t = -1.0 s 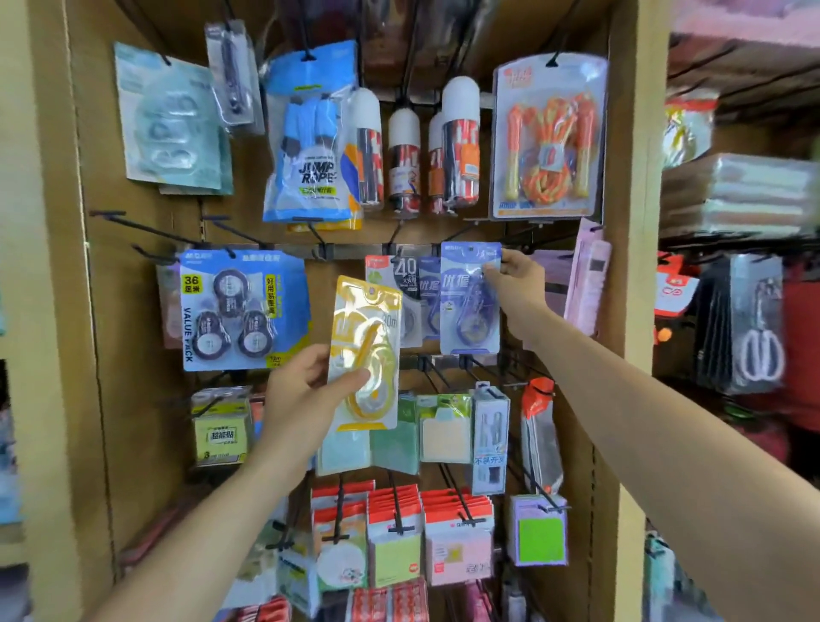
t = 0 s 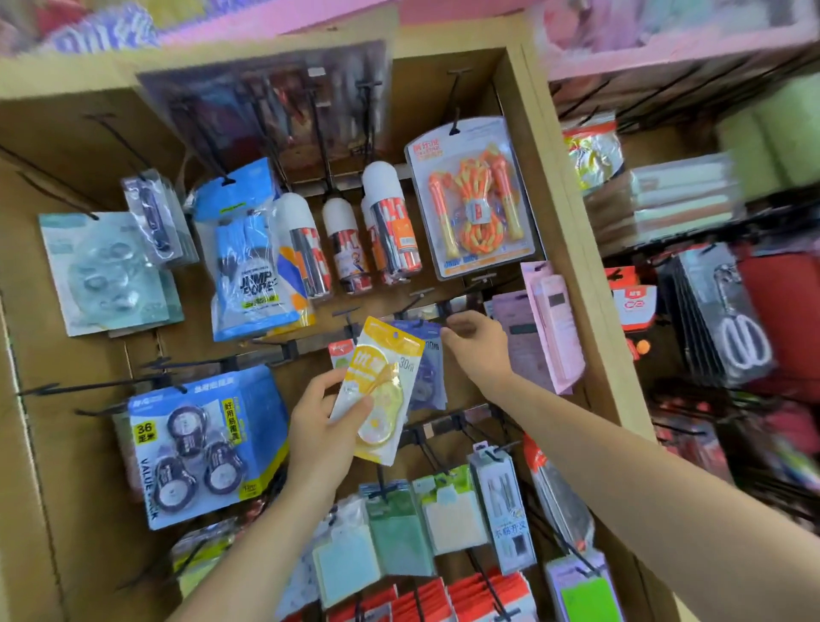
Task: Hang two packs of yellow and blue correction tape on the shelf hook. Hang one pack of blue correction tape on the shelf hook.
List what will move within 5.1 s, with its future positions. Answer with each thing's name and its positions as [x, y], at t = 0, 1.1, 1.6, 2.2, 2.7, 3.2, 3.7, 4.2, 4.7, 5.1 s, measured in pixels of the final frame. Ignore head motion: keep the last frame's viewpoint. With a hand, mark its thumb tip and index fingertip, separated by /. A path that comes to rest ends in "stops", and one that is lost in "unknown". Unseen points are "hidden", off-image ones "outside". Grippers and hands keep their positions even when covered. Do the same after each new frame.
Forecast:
yellow correction tape pack: [378, 389] [446, 363] [435, 373] [415, 374] [416, 366] [409, 376] stops
blue correction tape pack: [428, 365] [410, 379] [410, 379] hidden hidden hidden hidden hidden hidden hidden
left hand: [366, 399]/[352, 372] [415, 494]/[403, 492] [409, 489]/[395, 490] [406, 491]/[394, 492] [408, 488]/[394, 491] [408, 488]/[389, 492] [393, 575]/[398, 550] outside unknown
right hand: [445, 328]/[449, 323] [448, 366]/[449, 318] [440, 371]/[435, 338] [420, 405]/[405, 363] [420, 402]/[403, 362] [431, 437]/[410, 411] outside/[466, 584] outside unknown

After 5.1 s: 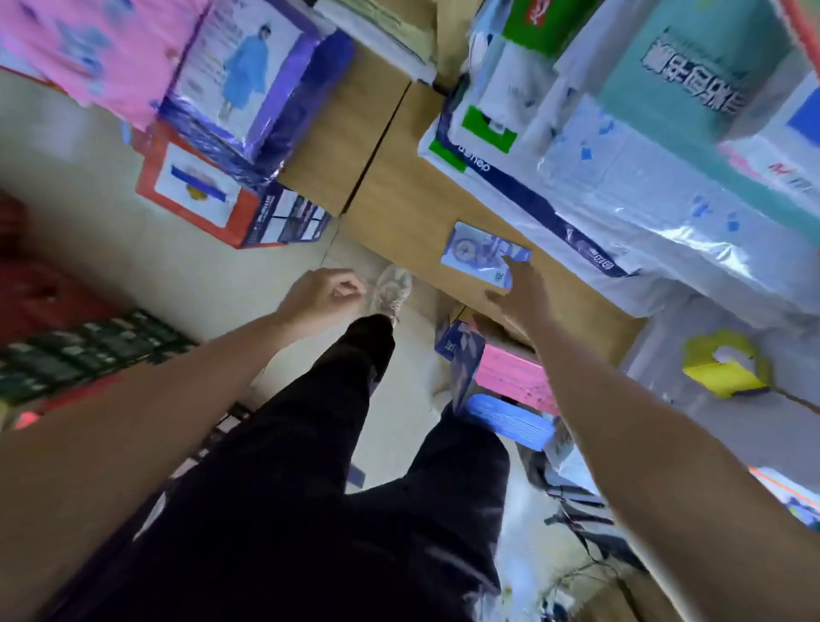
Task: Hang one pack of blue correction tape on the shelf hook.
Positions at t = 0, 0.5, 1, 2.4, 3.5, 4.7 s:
blue correction tape pack: [484, 255] [472, 254] [469, 299] hidden hidden hidden
left hand: [365, 301]/[365, 298] [381, 293]/[384, 287] [450, 298]/[450, 273] unknown
right hand: [484, 291]/[504, 268] [465, 270]/[474, 248] [471, 319]/[468, 285] unknown

